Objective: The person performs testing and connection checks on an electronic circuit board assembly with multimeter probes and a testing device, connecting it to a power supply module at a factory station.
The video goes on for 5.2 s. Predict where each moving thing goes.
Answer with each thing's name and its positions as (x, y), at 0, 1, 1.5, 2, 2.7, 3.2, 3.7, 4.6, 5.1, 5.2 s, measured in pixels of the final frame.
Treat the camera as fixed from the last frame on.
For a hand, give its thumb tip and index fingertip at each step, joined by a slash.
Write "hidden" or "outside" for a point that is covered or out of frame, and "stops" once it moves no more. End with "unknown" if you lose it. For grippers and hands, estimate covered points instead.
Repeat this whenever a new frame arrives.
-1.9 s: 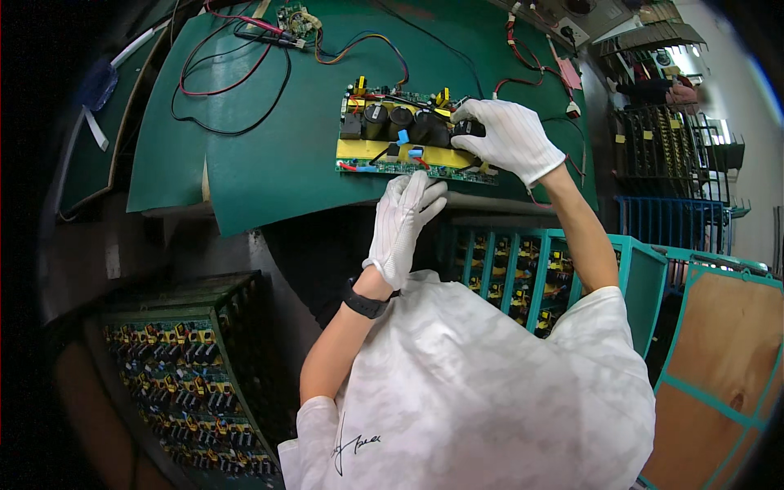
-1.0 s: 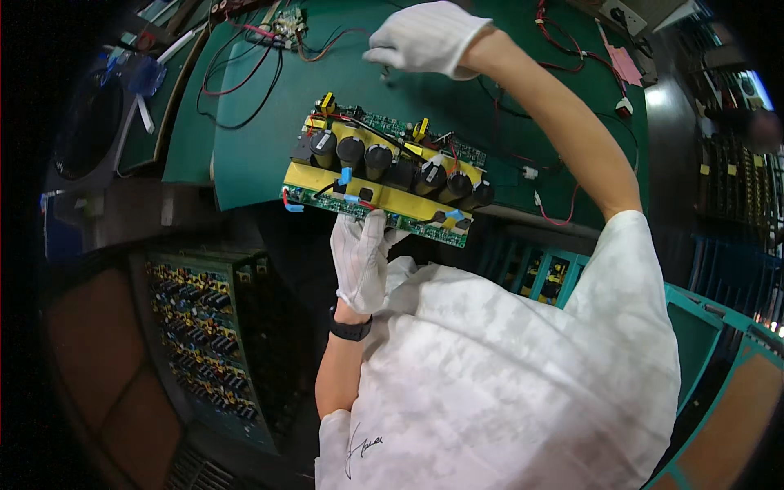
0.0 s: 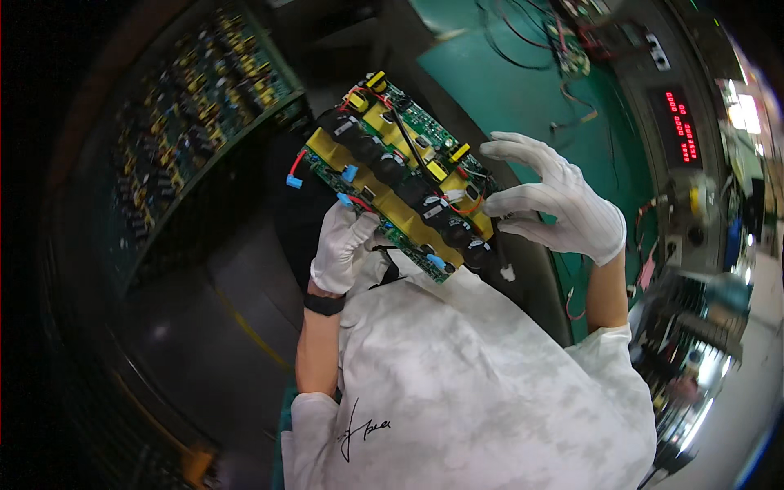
green circuit board with yellow heatsinks: (398, 178) (323, 195) (164, 234) (77, 285) (69, 326) (88, 290) (113, 228) (116, 186) stops
left hand: (370, 213)/(378, 192) (314, 240)/(319, 214) (166, 276)/(180, 255) (79, 338)/(88, 300) unknown
right hand: (516, 223)/(488, 207) (313, 159)/(302, 107) (139, 207)/(141, 165) unknown

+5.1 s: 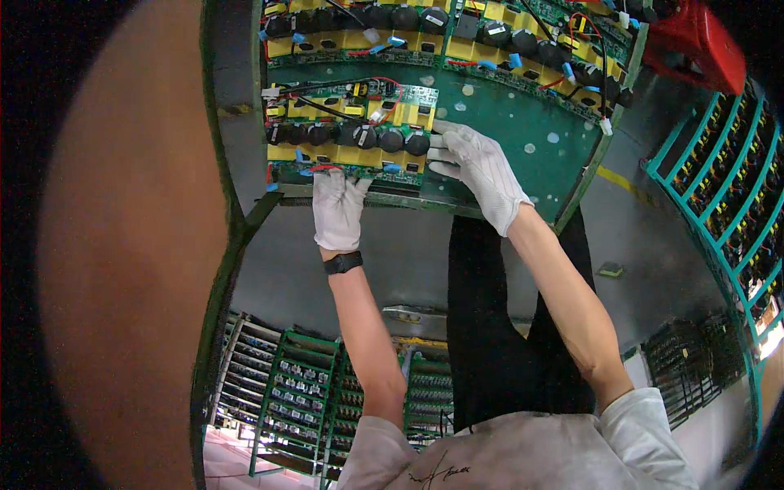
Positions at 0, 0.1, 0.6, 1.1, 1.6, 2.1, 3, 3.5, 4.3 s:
green circuit board with yellow heatsinks: (350, 131) (349, 133) (353, 132) (351, 128) (350, 129) (351, 127) (313, 149) (313, 149) hidden
green circuit board with yellow heatsinks: hidden hidden hidden hidden hidden hidden (770, 346) (770, 346) (770, 325)
left hand: (326, 173)/(333, 168) (329, 177)/(331, 174) (340, 198)/(319, 184) (372, 173)/(317, 167) (373, 171)/(315, 166) (373, 171)/(318, 167) (655, 417)/(669, 390) (715, 443)/(717, 416) unknown

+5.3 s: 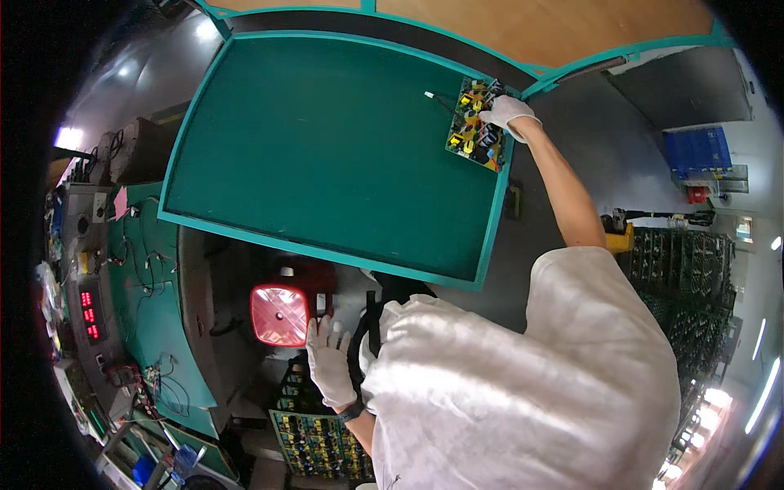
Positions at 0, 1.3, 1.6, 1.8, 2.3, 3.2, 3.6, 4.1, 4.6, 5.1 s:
green circuit board with yellow heatsinks: (480, 124) (221, 369) (194, 384) (199, 365) (182, 352) (171, 342) stops
multicolored test wire harness: (169, 364) (169, 364) (169, 364) (169, 364) (169, 364) (158, 385) (156, 376) stops
left hand: (306, 347)/(312, 320) (240, 349)/(237, 348) (203, 362)/(207, 368) (211, 345)/(202, 348) (194, 361)/(185, 345) (170, 392)/(168, 385) stops
right hand: (481, 114)/(499, 117) (212, 378)/(211, 371) (188, 384)/(183, 387) (207, 355)/(187, 367) (182, 330)/(171, 341) (173, 337)/(164, 333) (159, 358)/(157, 356) (170, 359)/(170, 359) stops

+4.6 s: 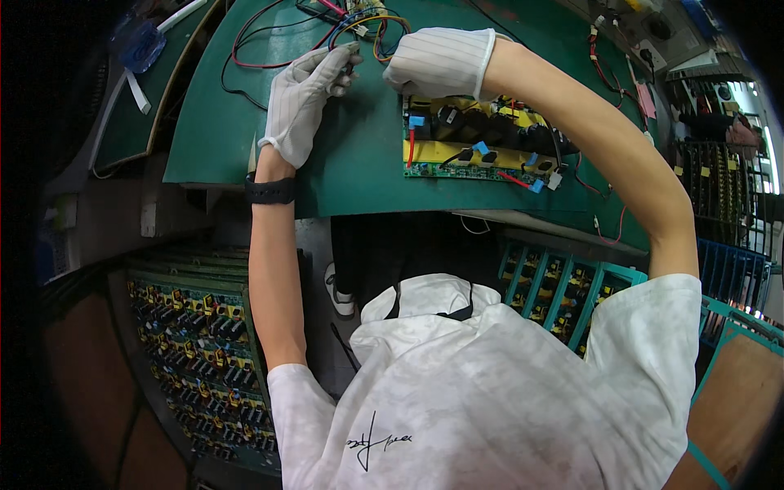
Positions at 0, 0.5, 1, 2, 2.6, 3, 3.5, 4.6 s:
multicolored test wire harness: (374, 21) (374, 22) (374, 20) (391, 19) (408, 28) (400, 31) (395, 35) (413, 35)
left hand: (341, 51)/(355, 48) (340, 52)/(354, 49) (340, 56)/(351, 50) (365, 56)/(376, 46) (404, 64)/(403, 56) (410, 73)/(404, 68) (408, 80)/(399, 72) (505, 70)/(509, 47)
right hand: (409, 80)/(415, 76) (408, 82)/(412, 80) (415, 55)/(408, 45) (470, 125)/(474, 100) (600, 154)/(613, 133) (591, 175)/(594, 163) (584, 176)/(584, 167) (579, 176)/(583, 168)

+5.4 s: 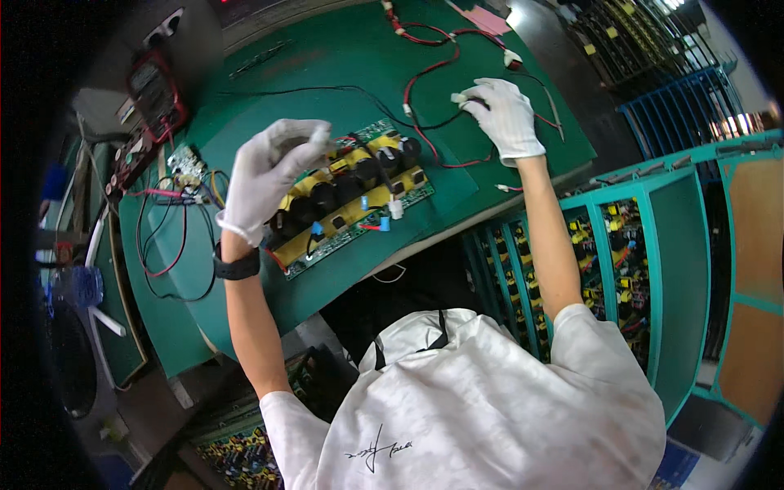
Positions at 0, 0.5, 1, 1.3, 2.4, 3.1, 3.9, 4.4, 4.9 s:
red and black power cable with white connectors: (410, 104) (401, 81) (405, 76) (394, 84) (401, 96) stops
red jumper wire: (512, 189) (512, 189) (512, 189) (512, 189) (512, 189) (512, 189) (494, 161) (395, 218) (346, 234)
gray test probe with black lead: (555, 114) (555, 114) (555, 114) (555, 114) hidden hidden (537, 105) (501, 204) (406, 289)
left hand: (319, 140)/(324, 128) (333, 146)/(339, 145) (330, 154)/(341, 154) (325, 148)/(340, 148) (347, 169)/(341, 148) (304, 129)/(309, 121) (508, 227)/(499, 224) (381, 299)/(382, 296) (315, 279)/(312, 274)
right hand: (468, 101)/(471, 89) (385, 130)/(373, 115) (369, 132)/(353, 121) (357, 146)/(345, 137) (471, 34)/(467, 30) (499, 61)/(495, 51) (532, 90)/(528, 101) (525, 217)/(497, 204) (384, 300)/(387, 292)

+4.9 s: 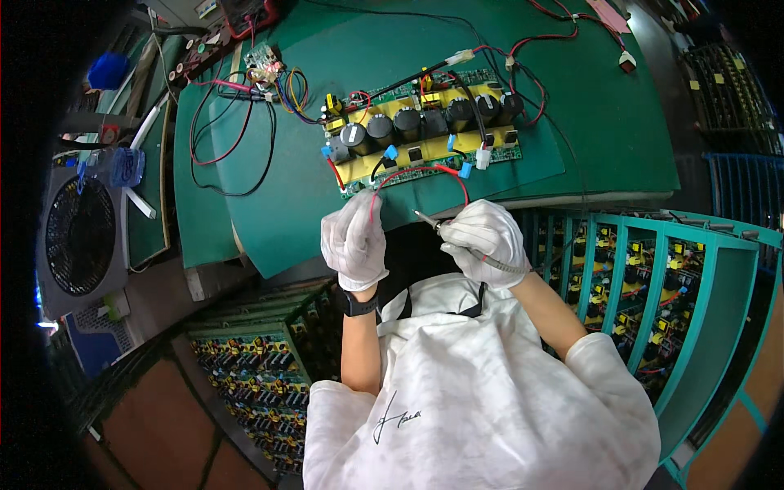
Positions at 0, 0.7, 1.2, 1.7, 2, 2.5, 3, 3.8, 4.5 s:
red jumper wire: (419, 169) (396, 218) (415, 80) (403, 100) (383, 108) (381, 124) (368, 126) (347, 140) (386, 107)
gray test probe with black lead: (466, 244) (516, 210) (507, 196) (468, 231) (472, 225) (459, 225) (449, 217) (450, 220) (464, 205)
left hand: (373, 204)/(372, 197) (343, 240)/(320, 190) (356, 194)/(342, 156) (374, 184)/(361, 176) (374, 184)/(363, 180) (371, 190)/(368, 187) (369, 201)/(377, 192) (387, 210)/(390, 196) (373, 196)/(376, 184)
right hand: (437, 248)/(444, 240) (503, 211)/(506, 203) (494, 197)/(487, 193) (440, 234)/(441, 223) (447, 228)/(442, 207) (425, 242)/(425, 209) (418, 220)/(415, 204) (428, 215)/(419, 206) (440, 192)/(440, 186)

